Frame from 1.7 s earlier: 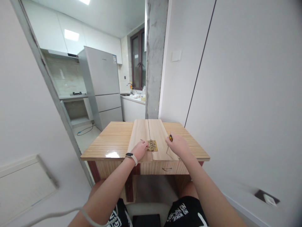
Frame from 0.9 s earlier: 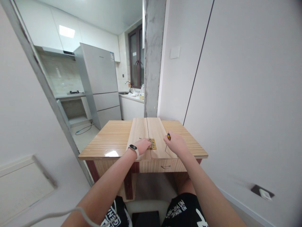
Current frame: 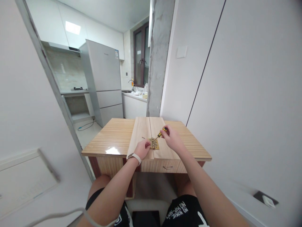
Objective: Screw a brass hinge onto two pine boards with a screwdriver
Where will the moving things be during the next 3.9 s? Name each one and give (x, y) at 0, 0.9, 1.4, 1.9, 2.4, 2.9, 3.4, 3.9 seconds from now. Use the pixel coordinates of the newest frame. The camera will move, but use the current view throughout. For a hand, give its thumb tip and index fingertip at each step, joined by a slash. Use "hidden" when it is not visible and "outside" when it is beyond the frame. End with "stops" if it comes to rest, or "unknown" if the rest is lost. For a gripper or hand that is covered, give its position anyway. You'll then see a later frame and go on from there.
yellow and black screwdriver: (160, 134) (152, 131) (151, 132) (150, 133) (152, 131) stops
left hand: (150, 146)/(151, 145) (149, 146)/(151, 145) (150, 147)/(151, 146) (150, 146)/(150, 146) (153, 138)/(150, 126) (154, 132)/(155, 124) (154, 129)/(154, 125) (152, 129)/(155, 125)
right hand: (161, 131)/(162, 131) (154, 128)/(149, 126) (149, 127)/(151, 127) (150, 129)/(148, 128) (149, 128)/(152, 127) (157, 135)/(158, 133) (151, 150)/(152, 141) (151, 151)/(153, 141)

